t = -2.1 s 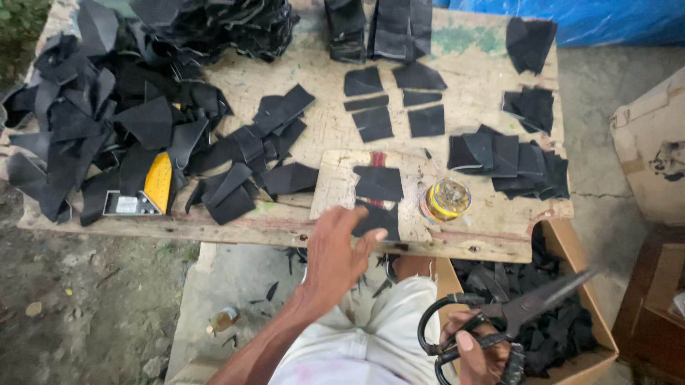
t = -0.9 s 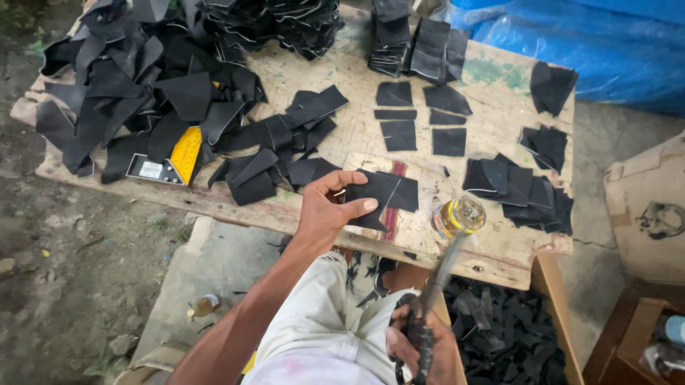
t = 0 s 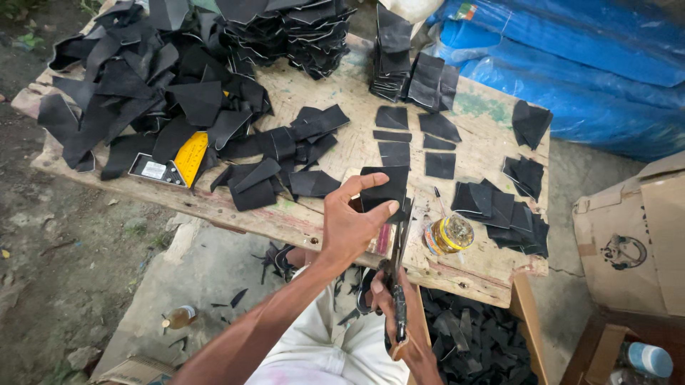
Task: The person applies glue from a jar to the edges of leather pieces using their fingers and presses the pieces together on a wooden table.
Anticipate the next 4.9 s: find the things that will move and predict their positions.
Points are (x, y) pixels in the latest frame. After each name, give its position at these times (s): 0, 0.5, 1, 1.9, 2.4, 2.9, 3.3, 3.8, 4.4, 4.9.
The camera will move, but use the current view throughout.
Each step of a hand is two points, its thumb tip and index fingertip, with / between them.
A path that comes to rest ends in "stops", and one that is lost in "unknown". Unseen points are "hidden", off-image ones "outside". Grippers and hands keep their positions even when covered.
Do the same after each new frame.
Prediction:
large black-handled scissors: (396, 273) (436, 242) (468, 217) (468, 226) (417, 285) (399, 277) stops
squarish black leather piece: (385, 192) (372, 216) (379, 224) (388, 219) (374, 192) (384, 200) (386, 202) stops
left hand: (394, 205)/(386, 179) (378, 217)/(366, 200) (388, 226)/(375, 214) (377, 218)/(368, 191) (387, 203)/(384, 182) (393, 212)/(392, 188) stops
right hand: (375, 281)/(376, 280) (396, 256)/(402, 250) (410, 233)/(422, 226) (418, 228)/(432, 223) (392, 303)/(391, 297) (377, 289)/(379, 288) (380, 287)/(382, 289) (380, 289)/(382, 289) (385, 295)/(385, 298) (386, 300)/(385, 304)

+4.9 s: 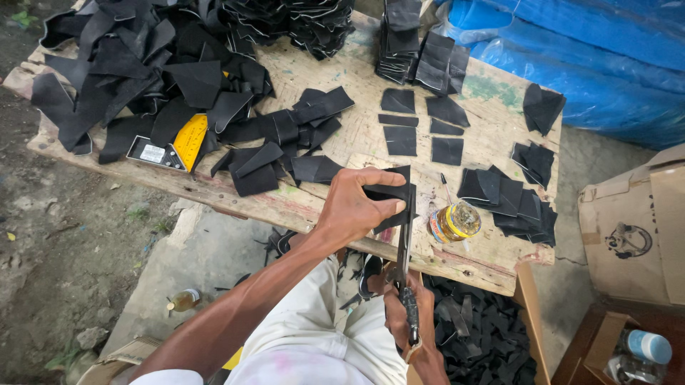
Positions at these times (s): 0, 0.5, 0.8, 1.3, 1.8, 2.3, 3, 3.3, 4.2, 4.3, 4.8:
large black-handled scissors: (404, 267) (404, 278) (453, 301) (431, 324) (399, 309) (390, 300) stops
squarish black leather piece: (391, 195) (386, 202) (375, 221) (389, 227) stops
left hand: (399, 205)/(400, 180) (389, 199)/(392, 179) (369, 213)/(369, 195) (377, 219)/(382, 200) (378, 224)/(382, 207) (381, 190)/(378, 172) (389, 193)/(385, 182) (391, 190)/(391, 181) stops
right hand: (388, 289)/(387, 294) (383, 294)/(386, 299) (434, 328)/(450, 321) (409, 346)/(421, 343) (379, 333)/(385, 334) (377, 312)/(387, 343) (376, 312)/(385, 341) (377, 312)/(387, 343) (379, 314)/(384, 325) (378, 315)/(384, 325) (375, 310)/(384, 341)

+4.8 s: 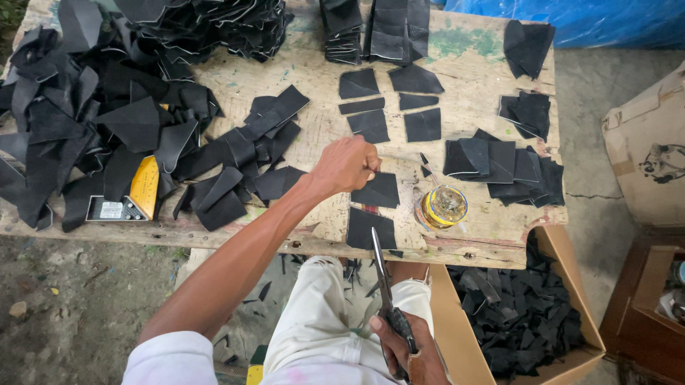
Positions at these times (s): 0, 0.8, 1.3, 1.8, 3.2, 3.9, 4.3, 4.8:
large black-handled scissors: (386, 299) (386, 301) (408, 281) (370, 290) (383, 319) stops
narrow tapered black leather strip: (219, 188) (219, 188) (219, 188) (219, 188) (242, 159) (381, 205) stops
left hand: (366, 175)/(369, 171) (329, 261)/(355, 240) (342, 259)/(357, 231) (359, 296)/(360, 288) (236, 179)/(233, 165) (369, 198)/(369, 185) stops
right hand: (372, 315)/(388, 344) (374, 318)/(381, 341) (392, 323)/(402, 319) (369, 327)/(371, 301) (382, 360)/(388, 336) stops

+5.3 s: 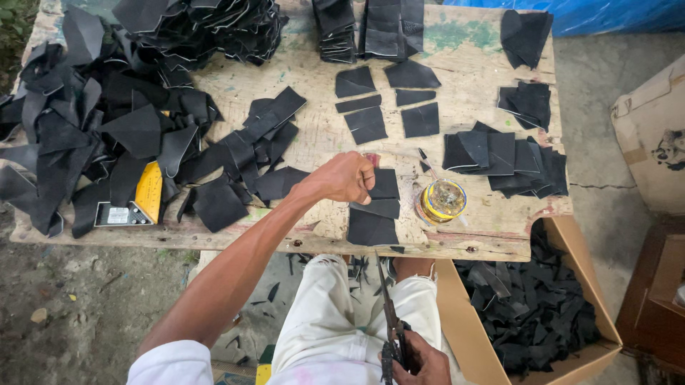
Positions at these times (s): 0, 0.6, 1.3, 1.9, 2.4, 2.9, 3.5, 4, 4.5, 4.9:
large black-handled scissors: (391, 319) (393, 321) (402, 326) (399, 316) (402, 320) (403, 318) (404, 318) (405, 317) (389, 301) (383, 290)
narrow tapered black leather strip: (377, 207) (377, 208) (347, 183) (348, 198) (329, 185) (330, 187) (369, 207) (368, 178) (356, 201) (360, 207)
left hand: (365, 202)/(364, 190) (365, 201)/(364, 190) (330, 206)/(343, 181) (344, 210)/(351, 178) (325, 194)/(323, 159) (325, 192)/(319, 156) (371, 202)/(372, 183) (368, 177)/(370, 170) (359, 215)/(357, 184) (363, 221)/(362, 183)
right hand: (383, 358)/(392, 335) (384, 359)/(393, 337) (379, 358)/(395, 353) (373, 344)/(387, 345) (376, 348)/(392, 347) (378, 341)/(392, 345) (379, 343)/(393, 346) (380, 343)/(394, 346) (368, 318)/(366, 318) (361, 300)/(365, 302)

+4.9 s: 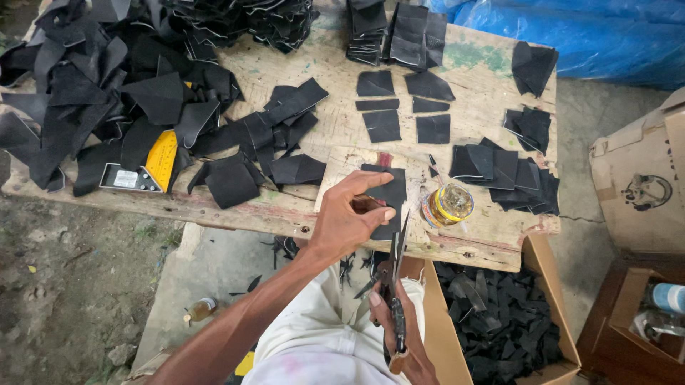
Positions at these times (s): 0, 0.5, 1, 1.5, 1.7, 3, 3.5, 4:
narrow tapered black leather strip: (393, 199) (395, 198) (396, 199) (398, 204) (399, 205) (398, 207) (398, 207) (404, 219)
left hand: (389, 214)/(392, 178) (391, 214)/(395, 177) (391, 214)/(396, 179) (380, 202)/(396, 183) (375, 202)/(397, 182) (393, 215)/(395, 186) (393, 215)/(397, 188) (399, 229)/(403, 202)
right hand: (373, 291)/(373, 294) (371, 288)/(375, 290) (372, 290)/(377, 295) (380, 296)/(378, 294) (380, 299)/(379, 298) (383, 302)/(382, 305) (383, 298)/(384, 311) (385, 289)/(387, 292)

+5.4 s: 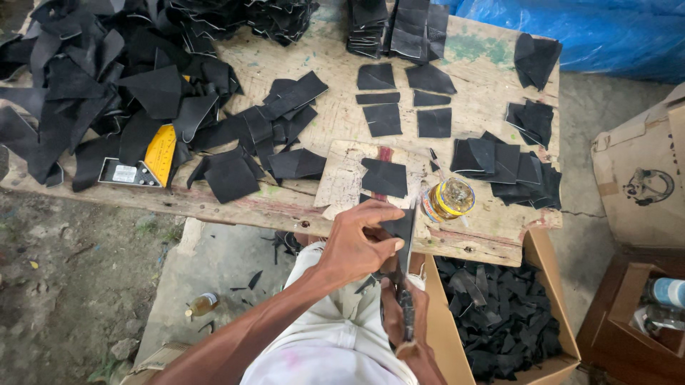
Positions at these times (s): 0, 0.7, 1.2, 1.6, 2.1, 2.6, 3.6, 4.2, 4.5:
large black-handled scissors: (402, 278) (276, 194) (267, 171) (310, 154) stops
narrow tapered black leather strip: (401, 229) hidden hidden (314, 130) (393, 199) (393, 199) (385, 184) (380, 188) (380, 188)
left hand: (397, 245)/(401, 216) (273, 168)/(266, 174) (244, 134)/(234, 126) (308, 143)/(312, 130) (388, 193)/(393, 186) (384, 193)/(390, 190) (380, 173)/(387, 155) (377, 173)/(379, 154) (373, 167)/(381, 159)
right hand: (385, 281)/(383, 289) (408, 266)/(408, 252) (413, 250)/(411, 241) (484, 309)/(488, 298) (396, 251)/(395, 226) (393, 243)/(394, 222) (378, 245)/(386, 202) (373, 239)/(384, 203) (371, 238)/(382, 204)

